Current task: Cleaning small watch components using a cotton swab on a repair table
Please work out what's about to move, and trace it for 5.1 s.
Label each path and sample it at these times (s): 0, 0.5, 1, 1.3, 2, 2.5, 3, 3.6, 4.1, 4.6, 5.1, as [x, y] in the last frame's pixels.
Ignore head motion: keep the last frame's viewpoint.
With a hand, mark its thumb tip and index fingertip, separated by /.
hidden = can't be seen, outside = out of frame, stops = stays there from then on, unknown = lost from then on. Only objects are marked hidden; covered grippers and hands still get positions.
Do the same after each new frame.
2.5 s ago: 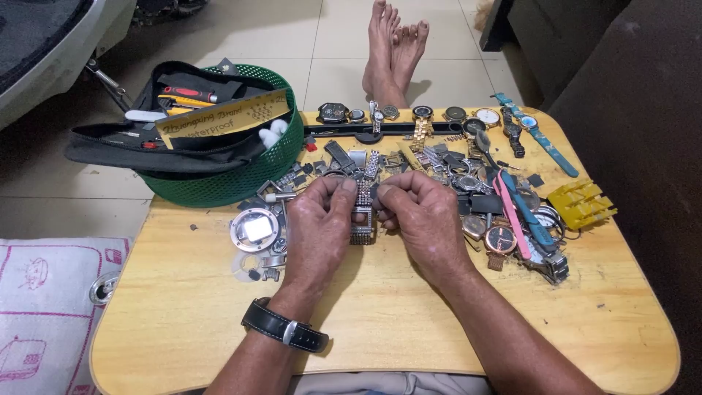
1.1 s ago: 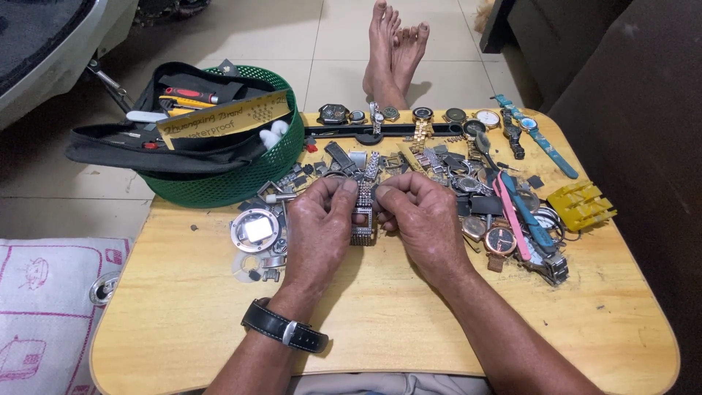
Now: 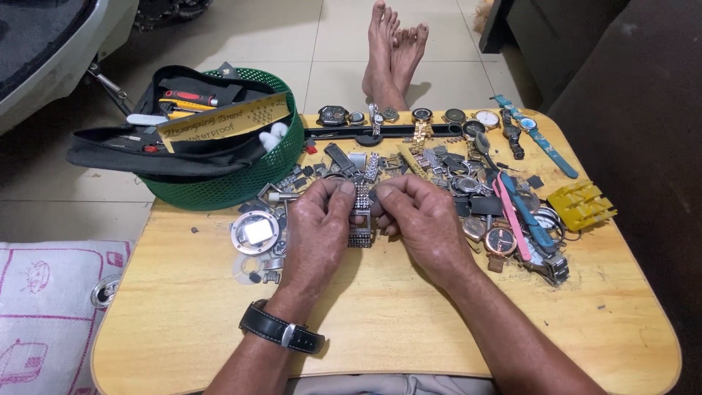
silver square watch case with studded bracelet: [361, 216] [361, 216] [360, 213] [360, 213] [361, 214] [366, 217] [372, 212] [374, 211] [330, 207] [286, 202] [291, 192]
small metal hammer with white tip: [285, 221] [285, 221] [285, 221] [285, 221] [285, 221] [285, 221] [285, 221] [285, 221] [285, 221] [288, 279] [323, 215]
left hand: [346, 185]/[358, 196] [348, 184]/[360, 195] [343, 182]/[356, 194] [345, 183]/[357, 195] [351, 184]/[367, 198] [359, 189]/[372, 201] [386, 234]/[379, 198] [370, 215]/[375, 211] [372, 218]/[375, 218] [275, 175]/[285, 171] [271, 161]/[292, 166]
right hand: [385, 191]/[376, 195] [376, 192]/[374, 192] [371, 198]/[368, 192] [374, 201]/[366, 191] [381, 196]/[372, 188] [376, 199]/[371, 204] [381, 198]/[378, 204] [392, 188]/[397, 196] [393, 197]/[389, 196] [286, 238]/[311, 242] [334, 231]/[327, 228]

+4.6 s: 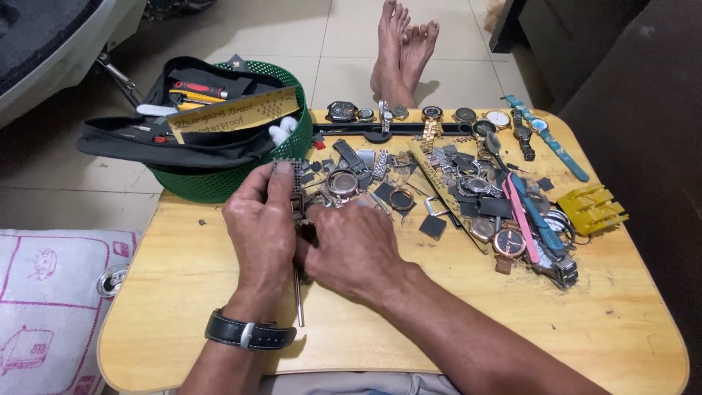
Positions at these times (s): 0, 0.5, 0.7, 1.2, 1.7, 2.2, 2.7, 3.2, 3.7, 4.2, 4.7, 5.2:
silver square watch case with studded bracelet: [296, 197] [302, 188] [368, 202] [385, 224] [385, 226] [385, 225] [384, 226] [383, 228] [362, 218] [371, 215] [379, 212] [348, 205]
small metal hammer with white tip: [297, 274] [335, 211] [401, 204] [434, 222] [432, 230] [431, 226] [431, 228] [424, 235] [452, 219] [495, 268] hidden hidden
left hand: [286, 170]/[295, 167] [283, 156]/[304, 161] [355, 209]/[365, 209] [388, 230]/[385, 226] [384, 233]/[382, 230] [385, 233]/[384, 229] [386, 232]/[383, 231] [383, 233]/[383, 232] [351, 179]/[368, 183] [402, 222]/[415, 192] [391, 227]/[387, 227] [348, 189]/[357, 199]
right hand: [295, 234]/[319, 238] [344, 228]/[336, 225] [404, 219]/[396, 211] [438, 233]/[436, 228] [439, 241]/[436, 241] [437, 238]/[434, 234] [441, 240]/[437, 241] [436, 245]/[431, 244] [465, 236]/[456, 225] [409, 200]/[394, 196] [401, 214]/[397, 180] [395, 222]/[391, 212]

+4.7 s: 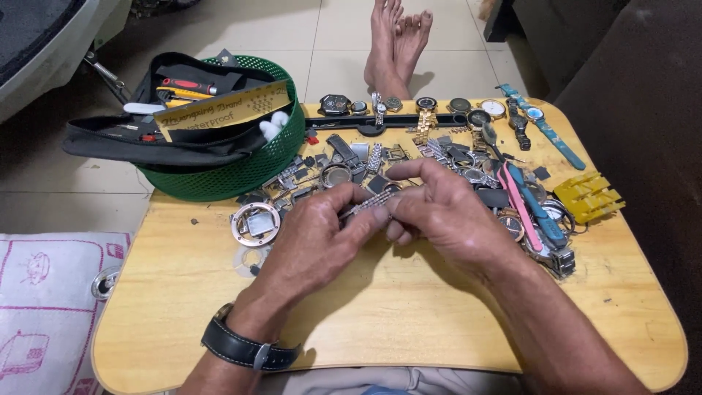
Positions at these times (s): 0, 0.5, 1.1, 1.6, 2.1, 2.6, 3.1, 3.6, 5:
silver square watch case with studded bracelet: [371, 204] [339, 198] [342, 191] [342, 183] [336, 179] [331, 174] [325, 170] [329, 171] [341, 199]
left hand: [382, 218]/[379, 218] [338, 181]/[348, 191] [336, 184]/[344, 185] [337, 181]/[343, 182] [327, 174]/[328, 154] [328, 176]/[336, 162] [342, 159]/[336, 152] [338, 176]/[331, 164] [357, 195]/[349, 175]
right hand: [393, 206]/[389, 171] [388, 214]/[383, 204] [382, 178]/[383, 182] [403, 160]/[389, 147] [396, 174]/[386, 162] [393, 185]/[384, 171] [405, 174]/[394, 161] [408, 176]/[398, 162] [410, 178]/[393, 178]

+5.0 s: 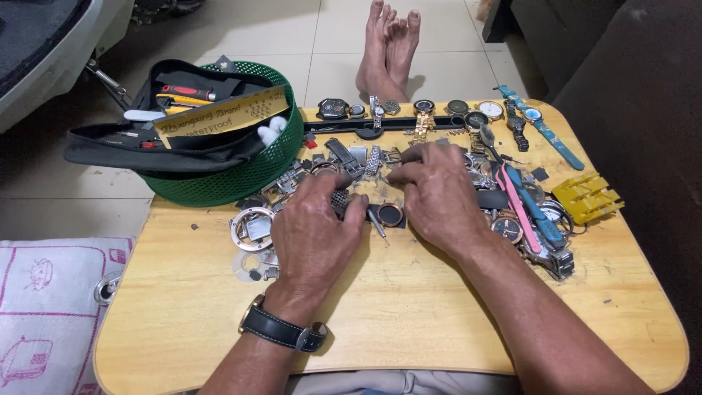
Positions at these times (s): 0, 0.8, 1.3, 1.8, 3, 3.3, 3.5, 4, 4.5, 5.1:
silver square watch case with studded bracelet: [340, 203] [330, 198] [325, 197] [323, 196] [310, 194] [306, 191] [293, 184] [279, 176] [279, 174] [299, 177]
small metal pin punch: [377, 224] [377, 224] [377, 224] [377, 224] [377, 224] [377, 224] [377, 224] [381, 228] [380, 239] [380, 239]
left hand: [356, 199]/[347, 179] [341, 191]/[347, 182] [338, 190]/[347, 180] [338, 189]/[348, 179] [326, 183]/[328, 169] [317, 184]/[323, 164] [299, 179]/[299, 154] [283, 176]/[270, 146] [285, 176]/[273, 147] [309, 177]/[298, 151]
right hand: [409, 181]/[392, 181] [411, 184]/[390, 187] [408, 170]/[387, 166] [416, 166]/[392, 163] [396, 174]/[378, 170] [392, 178]/[377, 177] [396, 215]/[386, 209] [372, 242]/[370, 221] [401, 215]/[406, 205] [423, 226]/[427, 216]

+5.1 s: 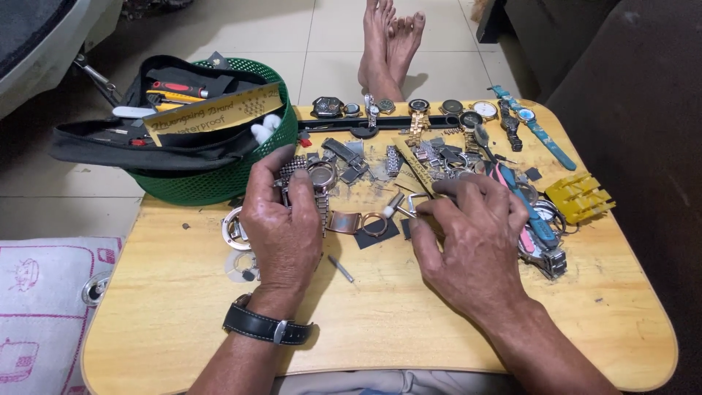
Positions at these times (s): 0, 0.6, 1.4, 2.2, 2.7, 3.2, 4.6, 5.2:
silver square watch case with studded bracelet: [291, 176] [290, 174] [291, 172] [340, 198] [336, 203] hidden [306, 225] [306, 225]
narrow black sandpaper strip with yellow back: [416, 168] [416, 168] [416, 168] [433, 160] [445, 166] [441, 184] [443, 172] [373, 185]
left hand: [301, 175]/[290, 149] [298, 173]/[291, 145] [298, 170]/[290, 145] [350, 198]/[358, 179] [353, 199]/[346, 184] [360, 177]/[363, 172] [401, 143]/[405, 139] [367, 145]/[376, 153]
right hand: [416, 225]/[420, 215] [354, 245]/[362, 241] [342, 243]/[347, 247] [447, 166]/[444, 160] [460, 167]/[460, 156] [421, 174]/[424, 178] [440, 149]/[447, 155] [405, 177]/[413, 178]

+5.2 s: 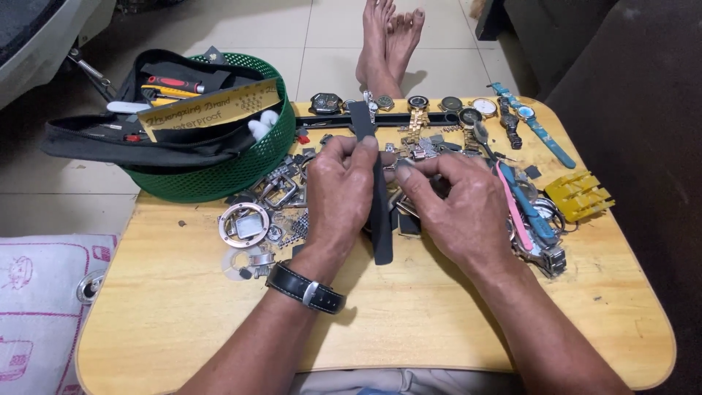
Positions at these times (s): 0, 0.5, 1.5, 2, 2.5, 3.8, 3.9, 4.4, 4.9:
narrow black sandpaper strip with yellow back: [373, 183] [372, 204] [379, 206] [381, 207] [378, 205] [333, 191] [334, 194] [355, 207] [355, 207]
black thread snips: hidden hidden [478, 192] [473, 190] [505, 161] [385, 200] [402, 199] [427, 192] [443, 197]
pink watch strap: [512, 208] [500, 180] hidden hidden hidden [522, 188] stops
left hand: [366, 142]/[376, 150] [388, 168]/[392, 173] [389, 174]/[396, 173] [392, 175]/[398, 174] [390, 174]/[397, 171] [324, 148]/[342, 154] [325, 152]/[342, 155] [365, 173]/[372, 176] [364, 172]/[373, 173]
right hand: [404, 175]/[412, 176] [491, 193]/[505, 163] [526, 161]/[522, 145] [472, 197]/[477, 194] [535, 123]/[551, 109] [403, 209]/[389, 192] [391, 208]/[397, 191] [410, 199]/[437, 193] [421, 198]/[445, 205]

